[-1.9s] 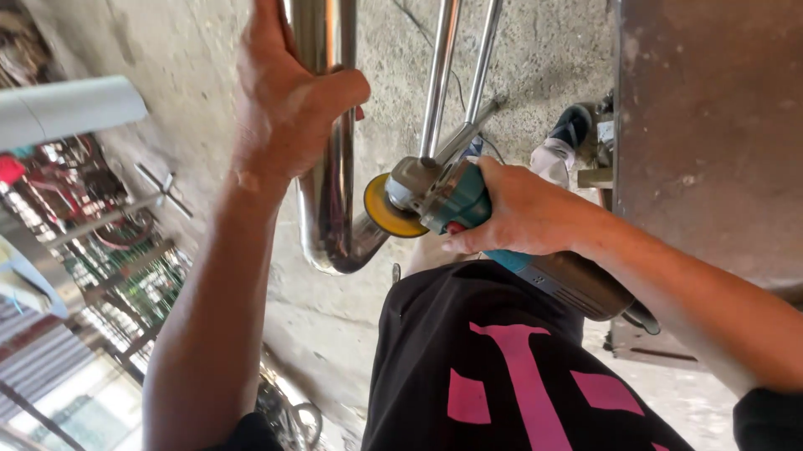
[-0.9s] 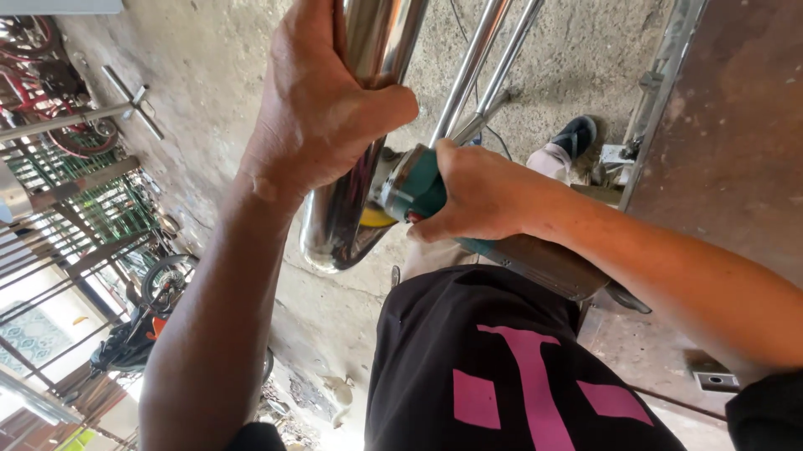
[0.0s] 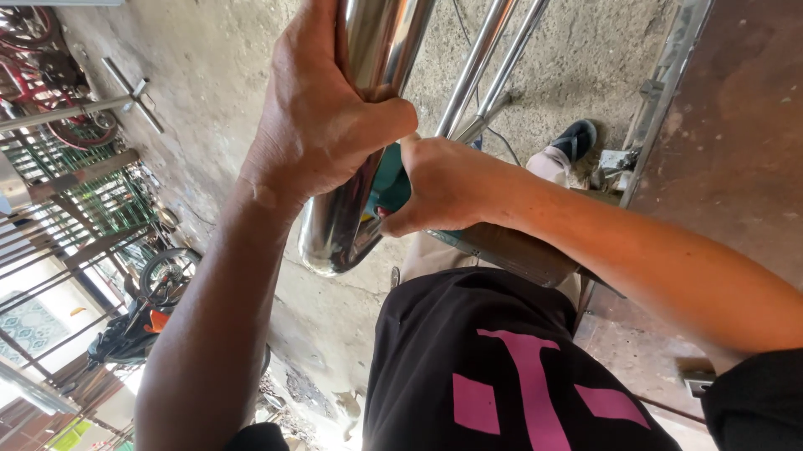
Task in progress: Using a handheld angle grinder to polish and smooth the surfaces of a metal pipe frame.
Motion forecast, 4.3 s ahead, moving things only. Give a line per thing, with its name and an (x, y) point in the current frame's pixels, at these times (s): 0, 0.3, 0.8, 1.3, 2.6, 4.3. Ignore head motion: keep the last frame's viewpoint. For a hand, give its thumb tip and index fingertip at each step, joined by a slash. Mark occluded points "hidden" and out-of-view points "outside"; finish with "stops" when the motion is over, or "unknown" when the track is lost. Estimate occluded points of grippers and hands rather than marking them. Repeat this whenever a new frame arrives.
teal angle grinder with yellow disc: (420, 203) (411, 201) (448, 221) (451, 239) (463, 272) (486, 374)
shiny steel pipe frame: (364, 125) (358, 123) (330, 129) (297, 142) (337, 117) (501, 133)
left hand: (401, 108)/(390, 3) (383, 103)/outside (366, 109)/(338, 26) (342, 108)/(296, 42) (383, 89)/(351, 70) (550, 94)/(542, 105)
right hand: (393, 230)/(410, 180) (389, 234)/(406, 179) (424, 256)/(427, 203) (430, 276)/(445, 221) (438, 313)/(465, 251) (441, 385)/(500, 330)

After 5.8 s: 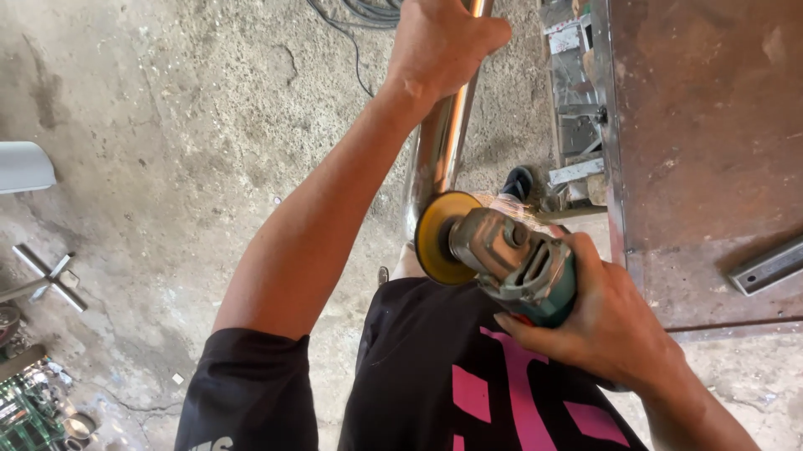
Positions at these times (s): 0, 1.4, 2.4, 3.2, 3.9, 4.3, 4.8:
teal angle grinder with yellow disc: (550, 294) (644, 285) (587, 377) (505, 395) (465, 381) (459, 350) (521, 318)
shiny steel pipe frame: (449, 81) (478, 91) (635, 25) (708, 90) outside outside outside
left hand: (495, 40)/(483, 26) (514, 56)/outside (669, 61)/(682, 24) (684, 226)/(718, 122) outside outside (534, 335)/(504, 289)
right hand: (508, 325)/(550, 235) (603, 293)/(659, 259) (579, 367)/(599, 364) (517, 380)/(528, 387) (475, 372)/(475, 375) (475, 333)/(472, 354) (525, 288)/(518, 333)

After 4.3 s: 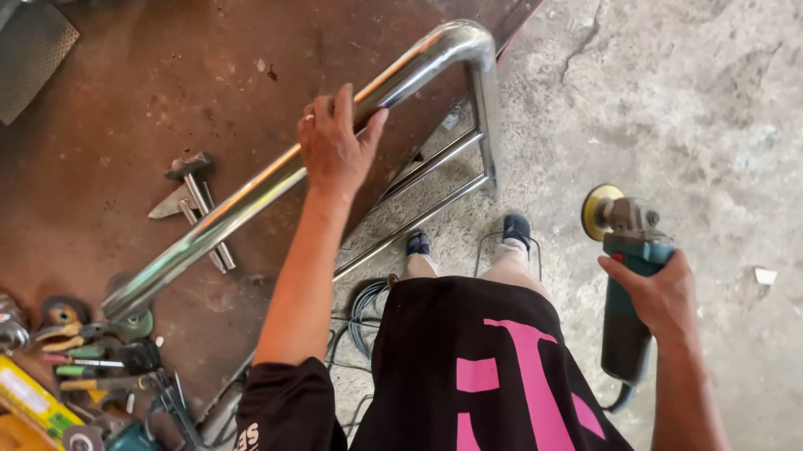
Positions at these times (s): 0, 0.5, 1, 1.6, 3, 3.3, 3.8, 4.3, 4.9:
teal angle grinder with yellow disc: (634, 276) (556, 245) (535, 227) (494, 207) (490, 189) stops
shiny steel pipe frame: (320, 148) (309, 171) stops
left hand: (383, 112)/(348, 91) (554, 248)/(541, 249) (542, 217)/(532, 217) (493, 182)/(491, 193) (492, 165)/(482, 171) (489, 162)/(479, 174) (486, 164)/(480, 178) (491, 162)/(485, 176) (498, 172)/(490, 182)
right hand: (604, 264)/(647, 257) (524, 246)/(579, 241) (502, 262)/(528, 242) (476, 234)/(518, 215) (473, 220)/(511, 199) (471, 219)/(506, 196) (474, 225)/(509, 203) stops

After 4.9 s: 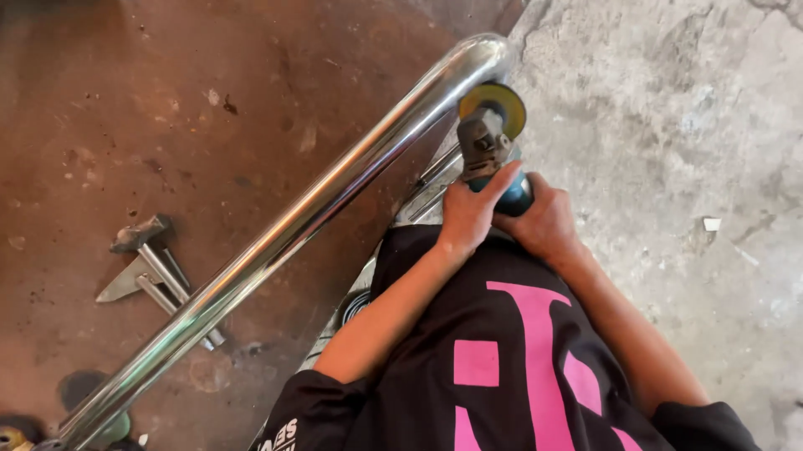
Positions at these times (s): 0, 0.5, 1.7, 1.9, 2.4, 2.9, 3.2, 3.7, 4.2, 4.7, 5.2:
teal angle grinder with yellow disc: (504, 188) (496, 182) (486, 183) (484, 180) (481, 178) (482, 181) (483, 181) stops
left hand: (522, 172)/(502, 177) (499, 164)/(487, 160) (477, 150)/(474, 163) (473, 149)/(469, 162) (468, 145)/(466, 157) (472, 144)/(463, 151) (473, 147)/(464, 154) (474, 147)/(470, 155) (475, 148)/(470, 153) (482, 148)/(472, 153) (475, 152)/(471, 157)
right hand: (487, 222)/(519, 192) (490, 218)/(515, 193) (479, 215)/(506, 180) stops

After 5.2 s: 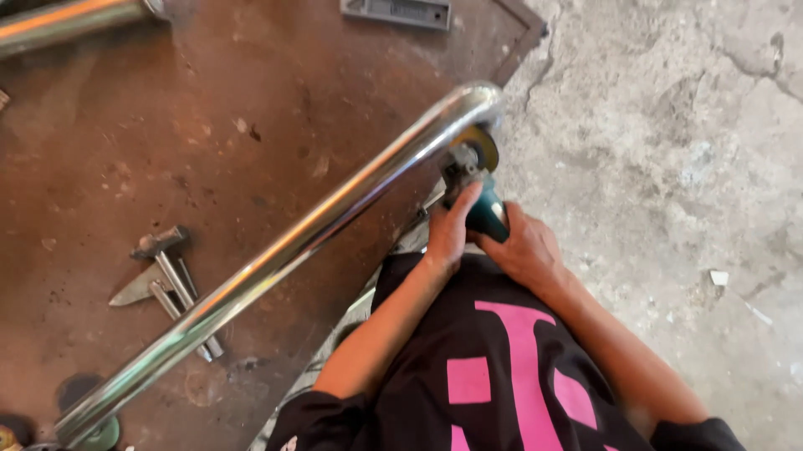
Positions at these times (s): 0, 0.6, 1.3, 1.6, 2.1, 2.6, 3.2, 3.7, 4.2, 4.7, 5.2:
teal angle grinder with yellow disc: (484, 208) (478, 203) (467, 195) (466, 201) (479, 191) (486, 203) (487, 198) (489, 201) (492, 198) (486, 200) (484, 203)
left hand: (472, 183)/(470, 190) (472, 174)/(474, 180) (465, 163)/(462, 167) (464, 164)/(462, 169) (471, 170)/(465, 176) (484, 170)/(475, 172) (484, 182)/(474, 185) (498, 178)/(485, 181) (500, 173)/(486, 184) (490, 173)/(481, 178) (478, 175)/(476, 176)
right hand: (475, 238)/(500, 213) (472, 235)/(500, 207) (452, 218)/(487, 200) (451, 220)/(486, 203) (460, 225)/(493, 206) (466, 224)/(499, 201) (473, 224)/(496, 201) (473, 223)/(499, 200) (475, 220)/(501, 196) (473, 222)/(499, 196) (466, 227)/(497, 196)

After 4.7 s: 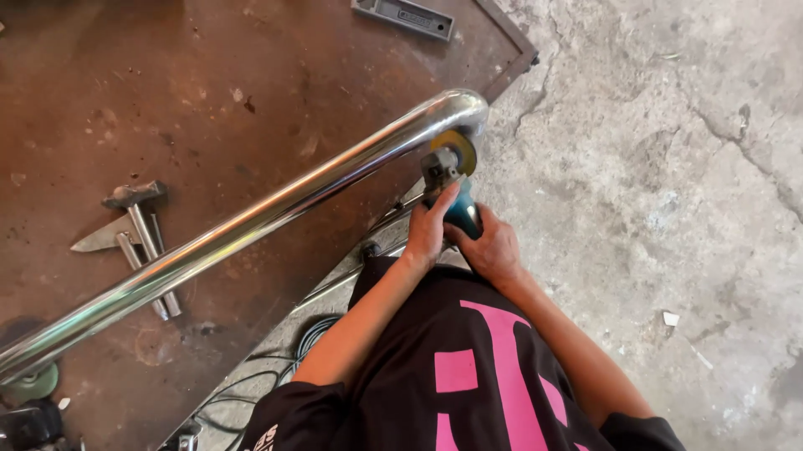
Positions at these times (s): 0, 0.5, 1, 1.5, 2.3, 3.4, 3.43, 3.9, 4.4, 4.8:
left hand: (464, 186)/(458, 190) (454, 186)/(453, 187) (447, 184)/(446, 183) (450, 181)/(449, 183) (444, 188)/(445, 197) (475, 185)/(464, 212) (477, 185)/(466, 212) (477, 183)/(466, 207) (470, 177)/(460, 207) (467, 173)/(456, 203)

